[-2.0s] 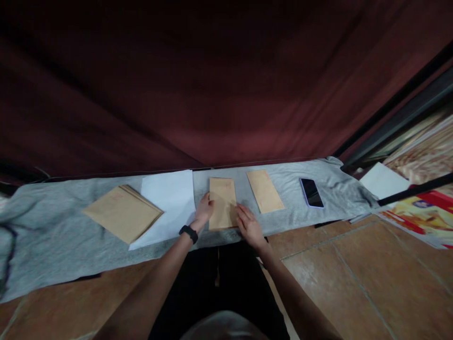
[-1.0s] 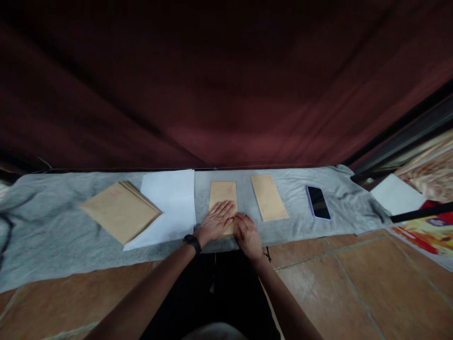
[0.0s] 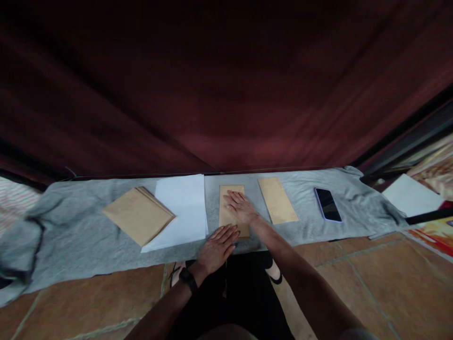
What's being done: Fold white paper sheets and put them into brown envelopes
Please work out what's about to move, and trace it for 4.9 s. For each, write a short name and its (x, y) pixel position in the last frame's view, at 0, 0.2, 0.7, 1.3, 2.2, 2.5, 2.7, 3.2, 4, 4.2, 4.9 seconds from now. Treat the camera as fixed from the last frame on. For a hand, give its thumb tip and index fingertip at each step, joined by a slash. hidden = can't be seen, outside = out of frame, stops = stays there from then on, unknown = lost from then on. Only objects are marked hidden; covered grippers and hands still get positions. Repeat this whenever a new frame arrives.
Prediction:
left hand: (234, 248)/(241, 234) (233, 246)/(240, 234) (232, 243)/(239, 233) (229, 238)/(233, 235) (229, 245)/(236, 234) (229, 249)/(235, 233) (227, 250)/(233, 233) (229, 252)/(227, 234) (235, 254)/(237, 236) (231, 254)/(236, 236) (227, 246)/(228, 235)
right hand: (228, 207)/(224, 198) (230, 200)/(228, 190) (242, 238)/(235, 225) (246, 235)/(242, 235) (246, 233)/(245, 232) (235, 246)/(231, 233) (231, 252)/(230, 235) (245, 248)/(242, 234) (244, 248)/(242, 234) (236, 251)/(234, 235) (245, 249)/(242, 234)

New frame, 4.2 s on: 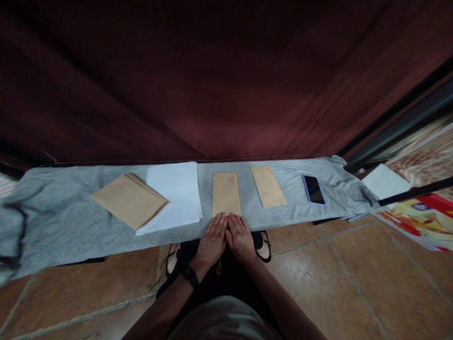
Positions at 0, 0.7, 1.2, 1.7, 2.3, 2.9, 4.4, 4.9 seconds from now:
brown envelope: (226, 195) (225, 195) (226, 194) (231, 187) (224, 196) (223, 194) stops
left hand: (224, 235)/(228, 219) (219, 228)/(220, 219) (219, 215)/(213, 202) (237, 214)/(234, 202) (215, 217)/(223, 210) (220, 216)/(226, 206) (231, 228)/(235, 213) (227, 237)/(231, 220)
right hand: (228, 232)/(226, 218) (236, 230)/(234, 217) (235, 229)/(233, 217) (234, 214)/(229, 215) (226, 221)/(221, 225) (231, 228)/(228, 213) (234, 226)/(229, 217) (224, 208)/(222, 196)

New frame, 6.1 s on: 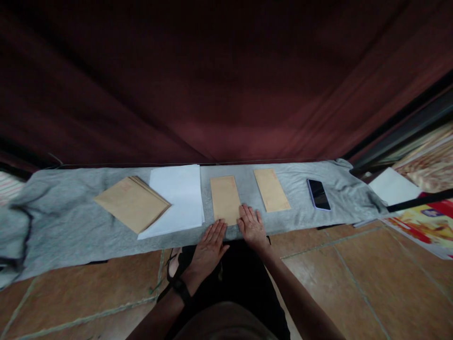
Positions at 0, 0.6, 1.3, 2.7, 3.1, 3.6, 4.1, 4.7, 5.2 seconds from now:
left hand: (225, 244)/(227, 226) (225, 245)/(225, 227) (227, 241)/(231, 222) (226, 203)/(224, 191) (237, 197)/(237, 184) (236, 199)/(235, 187) (229, 231)/(233, 217) (220, 229)/(222, 221) (219, 222)/(216, 219)
right hand: (240, 221)/(241, 208) (233, 235)/(232, 220) (230, 234)/(230, 219) (240, 230)/(239, 217) (241, 228)/(239, 216) (241, 228)/(238, 216) (241, 230)/(238, 217) (243, 226)/(240, 218) (242, 219)/(244, 218)

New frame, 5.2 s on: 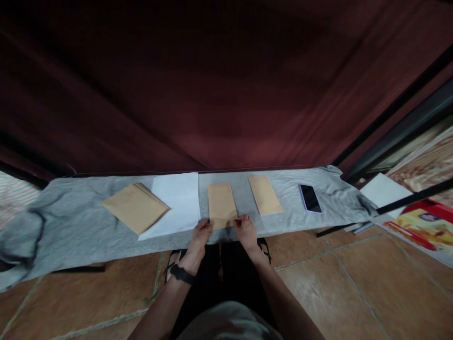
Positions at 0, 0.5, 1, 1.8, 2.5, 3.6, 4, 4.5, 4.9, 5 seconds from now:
brown envelope: (222, 205) (227, 199) (261, 190) (261, 193) (266, 194) stops
white paper sheet: (175, 203) (175, 203) (175, 203) (175, 203) (174, 202) (184, 206) (181, 205) (173, 206) (208, 207) (212, 206)
left hand: (214, 223)/(212, 222) (227, 221)/(222, 220) (258, 209)/(257, 206) (256, 214)/(259, 209) (188, 233)/(183, 222) (195, 227)/(199, 226) (189, 231)/(195, 229) (182, 226)/(184, 228) (229, 238)/(234, 237) (232, 239)/(237, 237)
right hand: (236, 221)/(238, 220) (245, 213)/(249, 215) unknown

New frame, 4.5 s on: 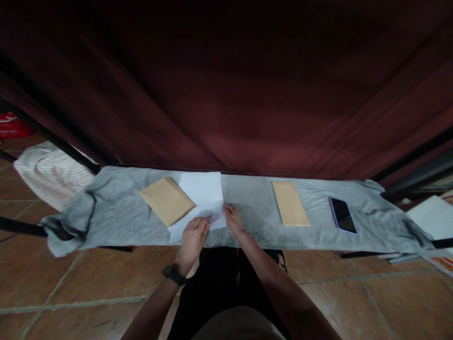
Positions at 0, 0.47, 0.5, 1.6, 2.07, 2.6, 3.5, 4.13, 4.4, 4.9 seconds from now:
white paper sheet: (200, 203) (234, 209) (237, 209) (254, 208) (251, 211) (251, 211) (250, 211) (253, 209) (253, 211) (253, 216)
left hand: (208, 225)/(210, 227) (253, 245)/(258, 244) (257, 246)/(261, 245) (229, 230)/(234, 222) (240, 230)/(244, 219) (244, 209)/(241, 197) (245, 195)/(241, 186) (243, 234)/(242, 219) (240, 245)/(242, 229) (230, 249)/(242, 241)
right hand: (224, 209)/(219, 210) (256, 212)/(254, 213) (256, 212)/(254, 213) (272, 218)/(269, 215) (269, 220)/(270, 208) (257, 214)/(259, 202) (257, 193)/(260, 185) (266, 231)/(267, 217) (274, 241)/(274, 225) (284, 250)/(271, 236)

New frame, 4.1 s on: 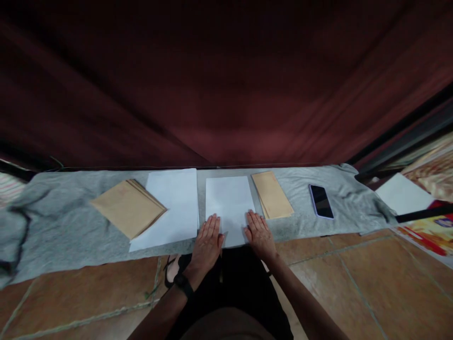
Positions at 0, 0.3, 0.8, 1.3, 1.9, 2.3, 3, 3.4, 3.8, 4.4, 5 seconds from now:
white paper sheet: (230, 209) (230, 210) (230, 215) (229, 211) (228, 213) (228, 213) (228, 208) (228, 204) (227, 200) stops
left hand: (222, 236)/(220, 220) (219, 248)/(221, 231) (207, 255)/(220, 243) (199, 242)/(214, 229) (200, 243)/(215, 237) (198, 242)/(213, 236) (207, 219)/(208, 223) (207, 208)/(205, 216) (207, 204)/(205, 207) (208, 197)/(204, 200) (208, 193)/(204, 195)
right hand: (246, 229)/(246, 214) (255, 239)/(254, 222) (265, 246)/(251, 234) (262, 242)/(248, 229) (261, 240)/(249, 233) (258, 238)/(249, 233) (253, 217)/(250, 217) (250, 206)/(250, 213) (248, 201)/(250, 204) (248, 196)/(251, 199) (247, 191)/(252, 192)

